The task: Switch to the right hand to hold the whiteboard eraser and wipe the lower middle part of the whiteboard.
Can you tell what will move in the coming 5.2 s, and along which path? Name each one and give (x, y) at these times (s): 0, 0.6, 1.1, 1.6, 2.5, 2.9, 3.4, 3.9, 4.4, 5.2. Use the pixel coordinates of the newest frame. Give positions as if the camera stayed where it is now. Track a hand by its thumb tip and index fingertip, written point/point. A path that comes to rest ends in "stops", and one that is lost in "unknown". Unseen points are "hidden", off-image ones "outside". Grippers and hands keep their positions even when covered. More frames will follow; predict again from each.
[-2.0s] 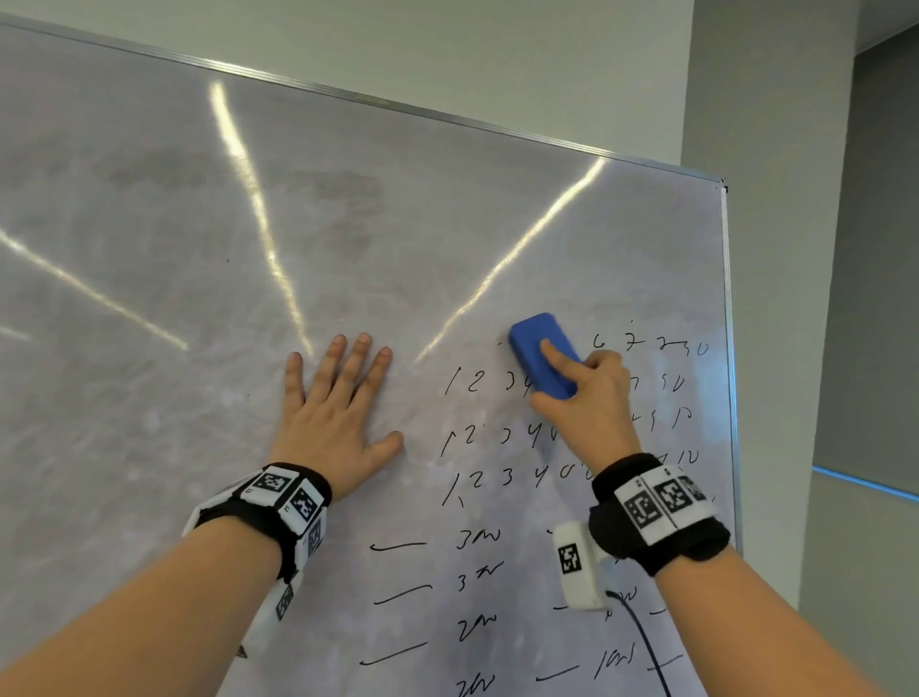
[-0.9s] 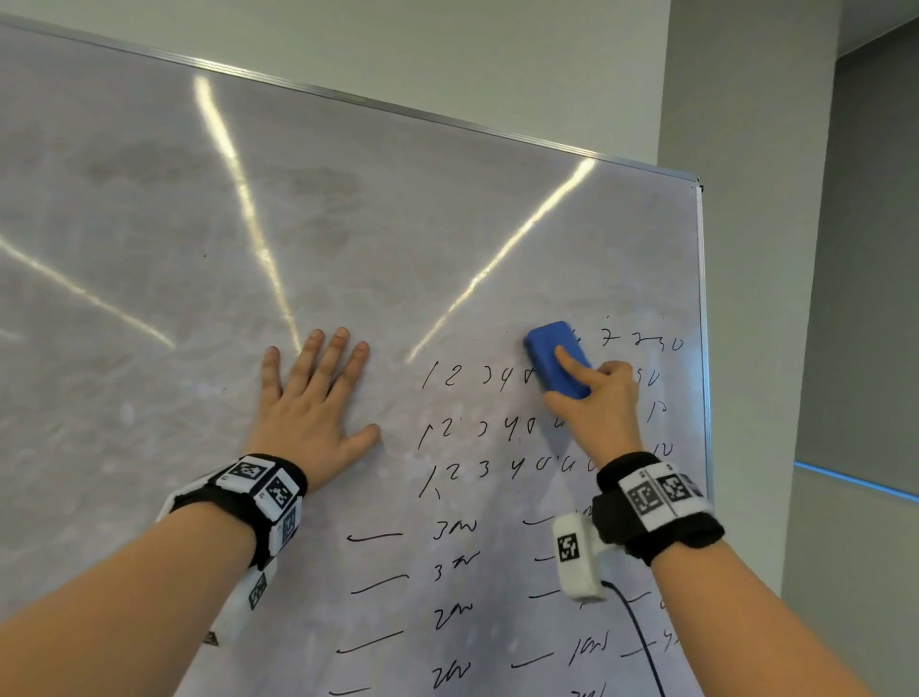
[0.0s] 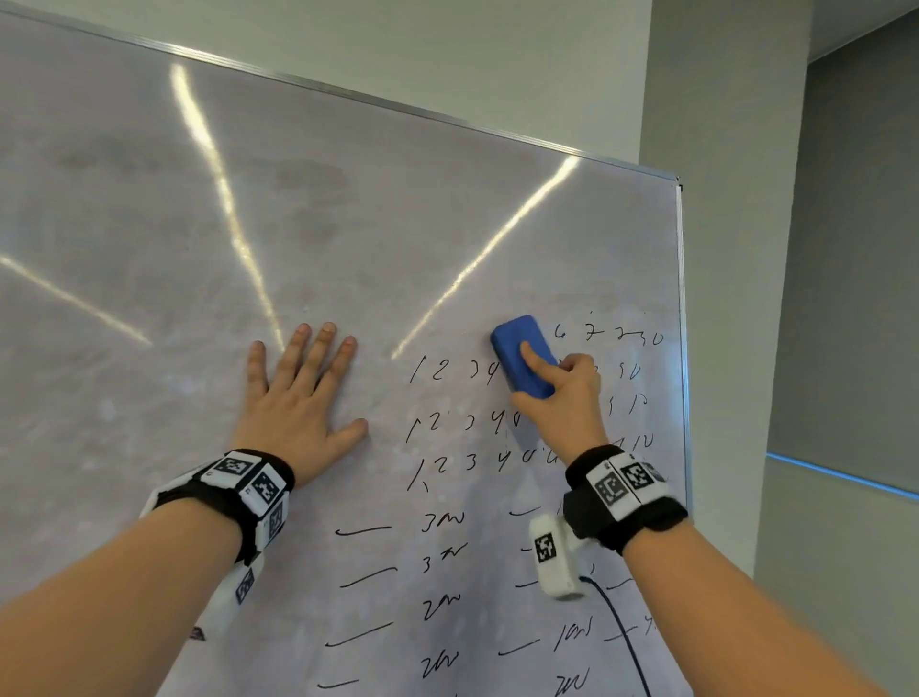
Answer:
blue whiteboard eraser: (526, 358) (593, 354) (598, 356) (611, 346) (637, 355) (641, 360) (639, 366) (637, 372) (615, 341) (549, 337)
right hand: (514, 391)/(526, 344) (573, 380)/(594, 346) (585, 386)/(600, 348) (592, 374)/(614, 338) (618, 376)/(640, 343) (617, 376)/(649, 347) (615, 381)/(643, 351) (624, 387)/(647, 354) (594, 354)/(623, 322) (536, 358)/(549, 311)

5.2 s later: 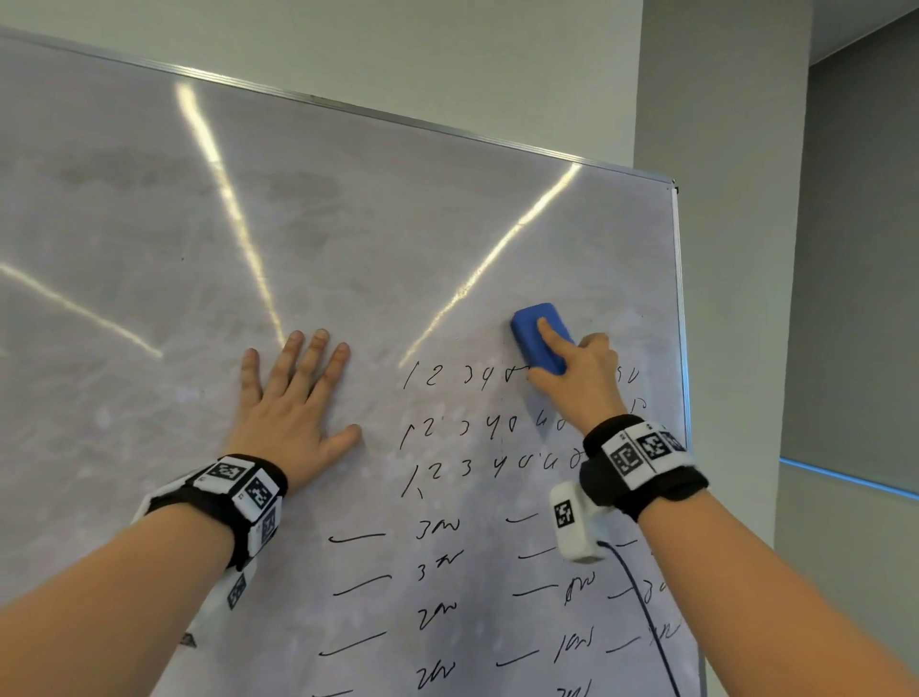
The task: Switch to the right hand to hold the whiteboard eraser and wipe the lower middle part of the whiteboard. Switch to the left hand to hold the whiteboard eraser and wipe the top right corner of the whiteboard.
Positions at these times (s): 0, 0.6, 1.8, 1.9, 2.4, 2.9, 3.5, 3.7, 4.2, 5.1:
blue whiteboard eraser: (543, 341) (461, 361) (424, 434) (448, 416) (431, 401) (452, 415) (407, 373) (423, 371) (446, 380) (468, 382)
left hand: (355, 427)/(337, 351) (356, 428)/(338, 352) (357, 427)/(338, 353) (356, 427)/(338, 352) (414, 383)/(419, 392) (477, 381)/(412, 390) (424, 400)/(384, 339) (436, 394)/(405, 339) (466, 403)/(444, 354) (479, 404)/(475, 362)
right hand: (530, 362)/(543, 315) (448, 392)/(454, 338) (420, 477)/(408, 420) (442, 456)/(437, 399) (422, 435)/(437, 391) (452, 476)/(458, 413) (641, 461)/(652, 434) (671, 443)/(679, 421) (688, 462)/(672, 469) (688, 465)/(669, 470)

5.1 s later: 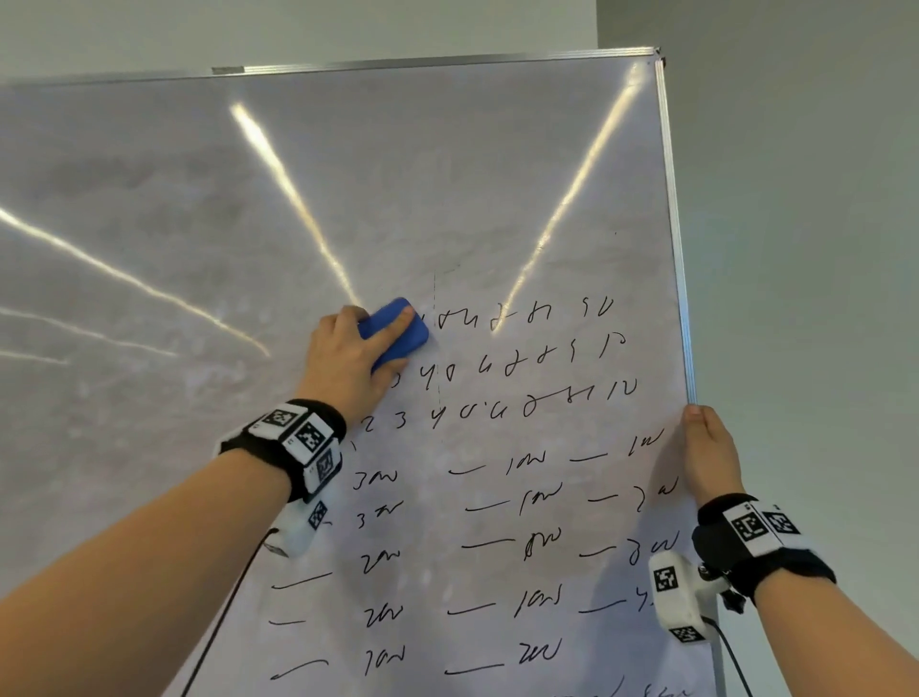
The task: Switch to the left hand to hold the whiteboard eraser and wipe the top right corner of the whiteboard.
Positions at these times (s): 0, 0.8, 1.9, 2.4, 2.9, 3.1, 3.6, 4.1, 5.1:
blue whiteboard eraser: (391, 333) (429, 308) (504, 329) (512, 287) (578, 317) (567, 283) (614, 333) (599, 333) (531, 370)
left hand: (401, 355)/(399, 312) (435, 339)/(439, 289) (504, 353)/(515, 319) (515, 318)/(517, 275) (577, 340)/(593, 297) (570, 304)/(576, 259) (611, 353)/(631, 312) (590, 361)/(609, 325) (521, 403)/(542, 368)

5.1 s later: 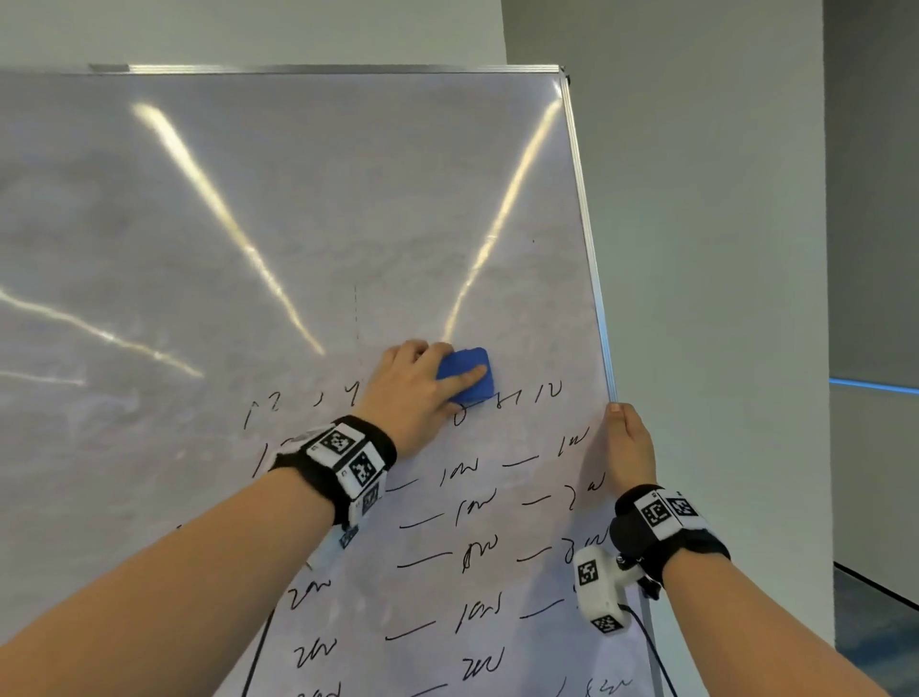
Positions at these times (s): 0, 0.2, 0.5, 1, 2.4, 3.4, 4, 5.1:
blue whiteboard eraser: (459, 377) (421, 331) (385, 330) (391, 383) (283, 410) (248, 385) (377, 447) (429, 375)
left hand: (451, 411)/(470, 374) (421, 366)/(428, 324) (390, 359)/(393, 320) (393, 408)/(409, 372) (290, 433)/(299, 399) (266, 407)/(257, 367) (380, 471)/(388, 434) (440, 400)/(439, 366)

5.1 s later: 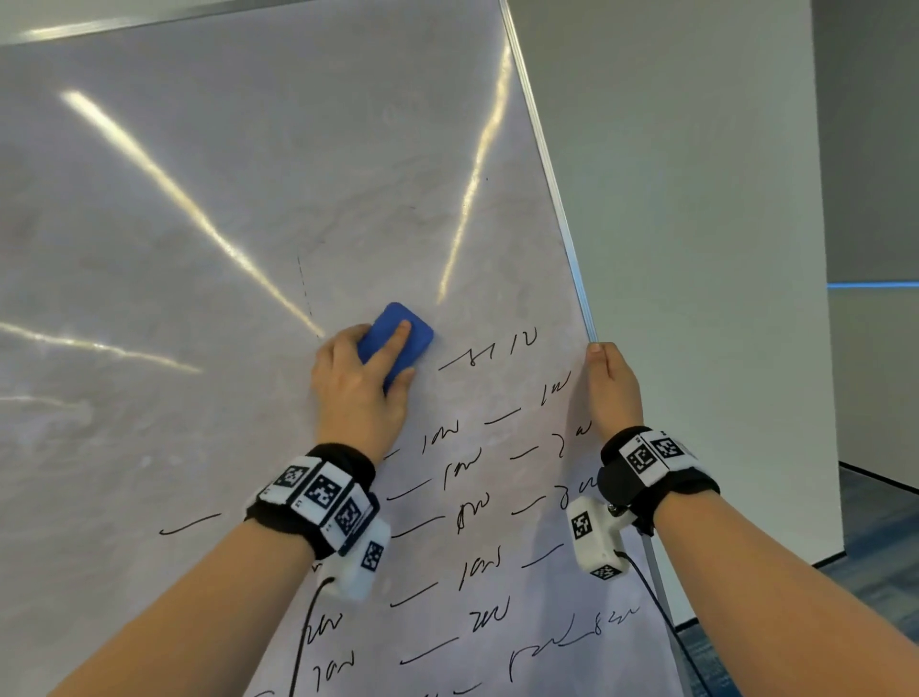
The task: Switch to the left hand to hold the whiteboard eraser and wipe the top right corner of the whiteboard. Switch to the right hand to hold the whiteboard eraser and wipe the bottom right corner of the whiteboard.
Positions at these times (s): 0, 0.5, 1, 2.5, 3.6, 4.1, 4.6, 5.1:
blue whiteboard eraser: (393, 342) (475, 361) (500, 366) (537, 352) (551, 371) (547, 391) (482, 388) (486, 447)
left hand: (408, 367)/(403, 330) (475, 385)/(482, 352) (497, 393)/(509, 360) (524, 396)/(543, 351) (533, 423)/(561, 374) (524, 436)/(554, 388) (467, 427)/(488, 377) (481, 483)/(472, 422)
right hand: (597, 345)/(582, 358) (597, 346)/(582, 360) (597, 344)/(582, 361) (593, 354)/(582, 369) (598, 355)/(590, 372) (598, 355)/(593, 372) (600, 354)/(589, 368) (562, 358)/(563, 325)

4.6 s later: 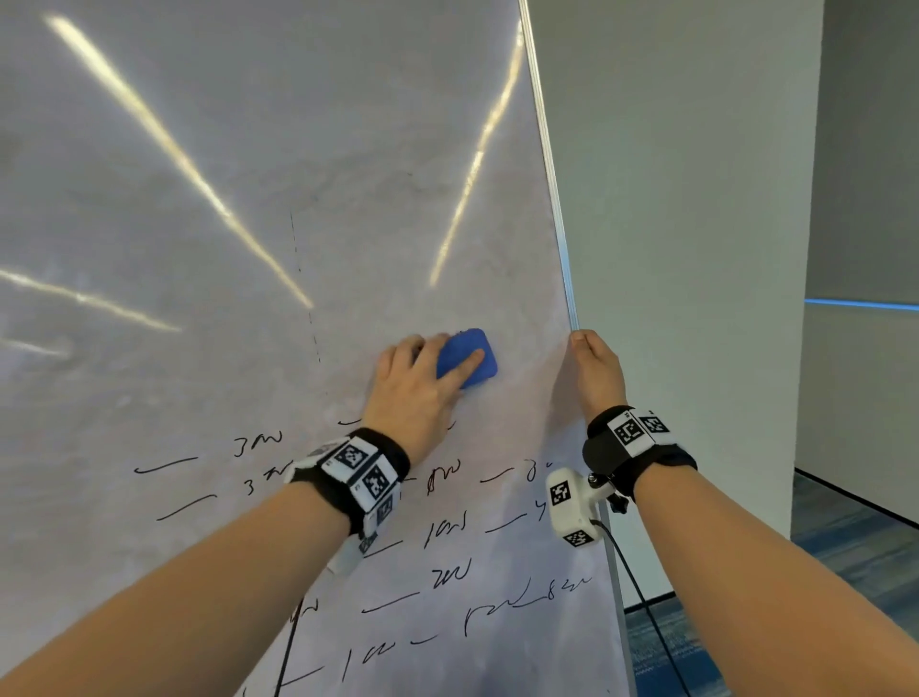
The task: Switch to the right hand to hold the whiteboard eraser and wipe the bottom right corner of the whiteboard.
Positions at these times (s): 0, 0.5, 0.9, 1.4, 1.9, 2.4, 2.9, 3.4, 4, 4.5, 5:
blue whiteboard eraser: (462, 359) (461, 416) (428, 420) (435, 407) (417, 421) (368, 438) (317, 454) (282, 460) (281, 453) (254, 488) (218, 470)
left hand: (445, 396)/(469, 349) (453, 450)/(450, 391) (426, 444)/(420, 393) (222, 369)/(239, 337) (124, 370)/(148, 324) (132, 374)/(149, 325) (130, 374)/(147, 324) (140, 376)/(150, 325) stops
right hand: (578, 338)/(567, 350) (542, 337)/(546, 306) (434, 449)/(429, 410) (424, 435)/(424, 374) (405, 444)/(412, 388) (355, 461)/(357, 416) (304, 478)/(299, 434) (266, 483)/(261, 433) (271, 482)/(268, 432) (246, 527)/(237, 471) (212, 508)/(197, 457)

